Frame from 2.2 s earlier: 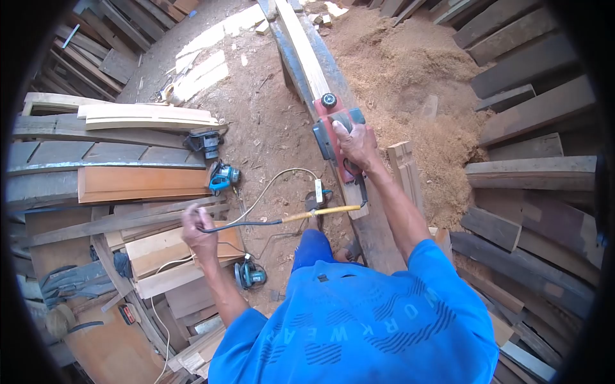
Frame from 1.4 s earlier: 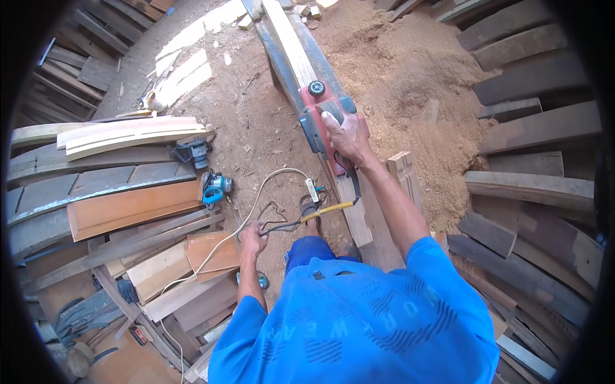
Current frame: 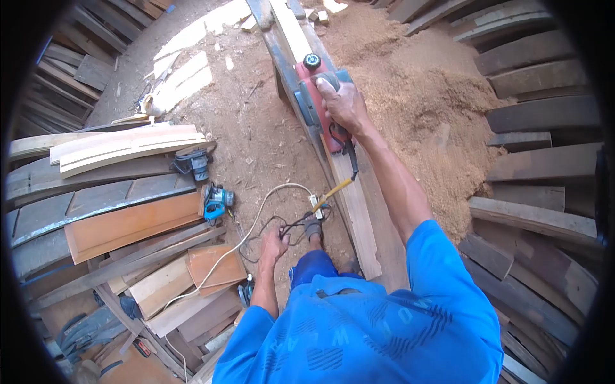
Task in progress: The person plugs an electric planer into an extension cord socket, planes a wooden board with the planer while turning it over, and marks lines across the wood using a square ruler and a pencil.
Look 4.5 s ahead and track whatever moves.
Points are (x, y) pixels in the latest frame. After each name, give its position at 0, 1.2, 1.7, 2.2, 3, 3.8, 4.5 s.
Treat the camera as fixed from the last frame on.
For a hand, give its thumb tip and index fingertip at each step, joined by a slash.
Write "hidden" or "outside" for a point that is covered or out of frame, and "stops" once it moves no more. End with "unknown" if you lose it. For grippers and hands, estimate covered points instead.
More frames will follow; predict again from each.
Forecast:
red electric planer: (322, 101) (295, 37) (284, 20) (280, 4) (419, 156) (419, 286) (398, 277)
long pale wooden board: (340, 165) (317, 97) (311, 81) (308, 73) (326, 114) (327, 176) (317, 179)
black planer cord with yellow wrap: (311, 211) (295, 99) (291, 96) (282, 75) (342, 185) (364, 261) (377, 316)
left hand: (288, 236)/(284, 227) (323, 110)/(313, 110) (323, 107)/(311, 105) (325, 106)/(309, 104) (332, 189)/(326, 182) (324, 245)/(302, 216) (297, 230)/(295, 223)
right hand: (317, 83)/(324, 101) (289, 18)/(298, 34) outside/(287, 13) outside (436, 143)/(429, 147) (423, 284)/(422, 276) (400, 278)/(399, 277)

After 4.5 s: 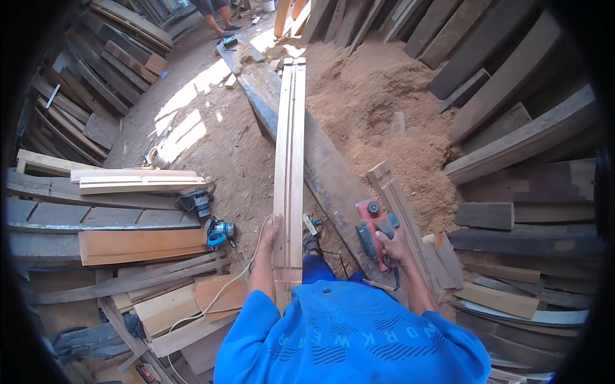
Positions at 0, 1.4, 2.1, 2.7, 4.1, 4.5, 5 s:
red electric planer: (378, 233) (378, 232) (388, 208) (383, 222) (346, 226) (339, 215) (327, 196)
long pale wooden board: (289, 173) (287, 155) (302, 148) (312, 160) (304, 152) stops
black planer cord with yellow wrap: (370, 282) hidden (377, 265) (375, 272) hidden (344, 264) (348, 259)
left hand: (277, 214)/(278, 215) (327, 208)/(298, 195) (333, 189)/(301, 177) (341, 223)/(326, 212) (333, 270)/(329, 259) (349, 278)/(348, 263) (349, 280)/(348, 263)
right hand: (379, 233)/(380, 235) (378, 236)/(380, 235) (391, 215)/(391, 212) (394, 228)/(385, 228) (351, 231)/(353, 236) (340, 217)/(342, 220) (326, 193)/(329, 196)

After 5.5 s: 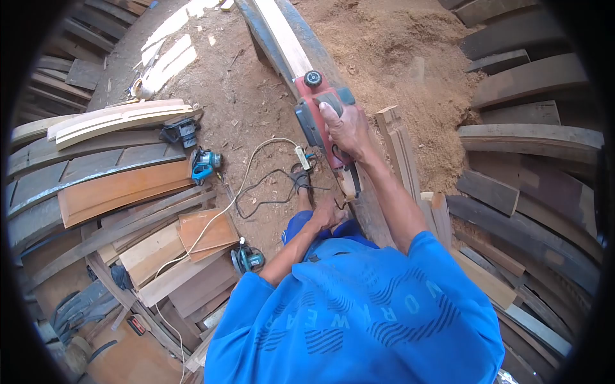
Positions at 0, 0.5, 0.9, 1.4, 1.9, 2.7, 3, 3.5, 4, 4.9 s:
red electric planer: (323, 117) (313, 94) (302, 70) (292, 49) (284, 35) (268, 10) (261, 0) outside outside outside
long pale wooden board: (298, 63) (298, 63) (298, 63) (298, 63) (298, 63) (298, 63) (282, 38) (275, 27) (275, 23) (282, 28)
black planer cord with yellow wrap: (340, 205) (346, 210) (340, 201) (315, 164) (310, 142) (272, 60) (266, 40) (256, 28) (258, 26) (251, 11)
left hand: (344, 213)/(336, 185) (345, 219)/(349, 208) (336, 221)/(335, 214) (307, 179)/(304, 174) (303, 159)/(297, 152) (272, 60)/(270, 61) (267, 41)/(263, 45) stops
right hand: (321, 106)/(326, 117) (308, 79)/(315, 89) (294, 49)/(303, 68) (281, 28)/(293, 48) (271, 13)/(284, 32) outside/(267, 6) outside outside outside outside

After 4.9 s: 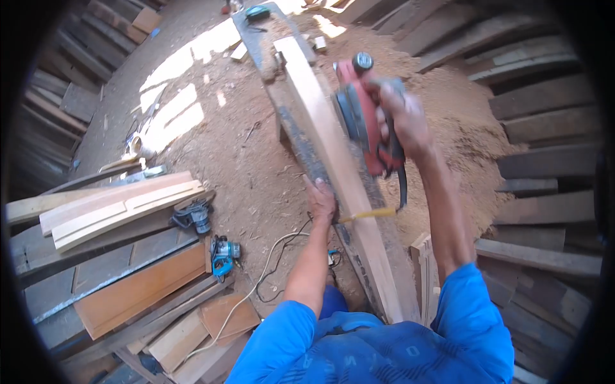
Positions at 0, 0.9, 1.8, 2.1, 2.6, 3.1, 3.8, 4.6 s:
red electric planer: (369, 115) (433, 332) (428, 347) (418, 347) (412, 339) stops
long pale wooden board: (341, 168) (409, 289) (402, 295) (403, 298) (397, 289) (415, 320) (423, 323) (419, 330)
black planer cord with yellow wrap: (341, 220) (432, 373) (416, 381) (407, 380) (405, 374) hidden hidden hidden
left hand: (319, 179)/(303, 176) (442, 321)/(441, 315) (381, 316)/(402, 304) (384, 316)/(406, 306) (382, 300)/(394, 295) (394, 324)/(408, 317) (399, 325)/(413, 319) (392, 324)/(413, 313)
right hand: (381, 90)/(370, 93) (446, 362)/(443, 344) (434, 360)/(441, 346) (424, 361)/(425, 353) (418, 356)/(419, 350) (428, 361)/(429, 353) (410, 359)/(406, 361) (420, 378)/(416, 378)

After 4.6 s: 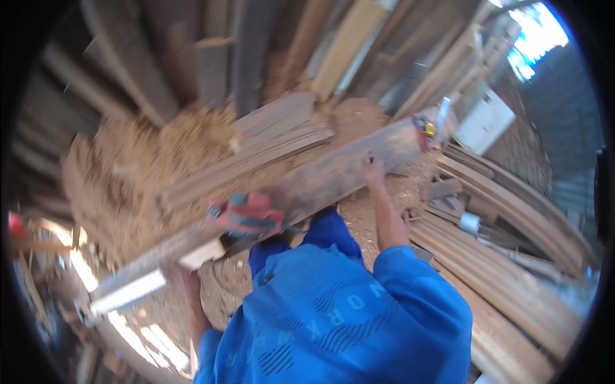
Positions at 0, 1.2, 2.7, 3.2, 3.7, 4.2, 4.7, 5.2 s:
long pale wooden board: (154, 280) (162, 266) (139, 292) (149, 272) stops
metal square ruler: (443, 112) (437, 118) (205, 271) (190, 256) (194, 261) (202, 259) stops
black pencil: (371, 158) hidden (233, 284) (221, 284) (232, 263) (229, 260) (226, 262) (214, 263)
left hand: (193, 269)/(168, 259) (249, 276)/(226, 287) (183, 263)/(181, 252) (179, 257)/(181, 243) (190, 272)/(196, 256) (196, 269)/(202, 250) stops
right hand: (367, 158)/(372, 162) (441, 115)/(445, 117) (231, 290)/(238, 286) (216, 286)/(222, 283) (226, 267)/(230, 257) (220, 258)/(218, 250) (216, 257)/(217, 254) (208, 256)/(213, 256)

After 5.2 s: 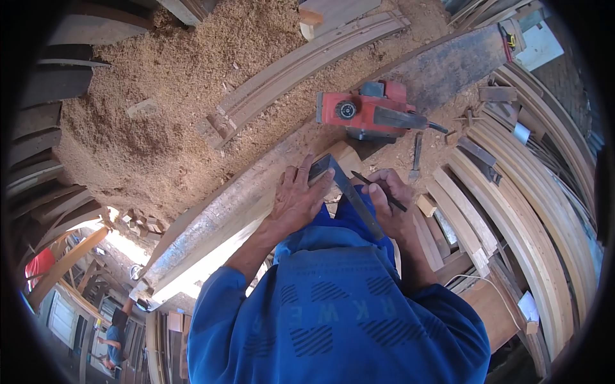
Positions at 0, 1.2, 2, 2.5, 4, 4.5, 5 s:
long pale wooden board: (242, 228) (246, 225) (254, 222) (251, 212) (277, 213) (282, 211) (285, 212)
metal square ruler: (347, 186) (347, 185) (387, 191) (406, 195) (324, 140) (335, 139) (338, 139)
black pencil: (379, 191) (375, 196) (386, 187) (402, 195) hidden (402, 210) (410, 220)
left hand: (319, 201)/(334, 171) (319, 198)/(334, 172) (267, 237)/(248, 211) (259, 231)/(239, 199) (328, 206)/(346, 178) (334, 199)/(354, 180) (337, 199)/(357, 181)
right hand: (371, 184)/(372, 180) (368, 194)/(364, 186) (391, 179)/(385, 187) (413, 184)/(402, 190) (331, 191)/(328, 183) (406, 206)/(394, 200) (415, 218)/(401, 208)

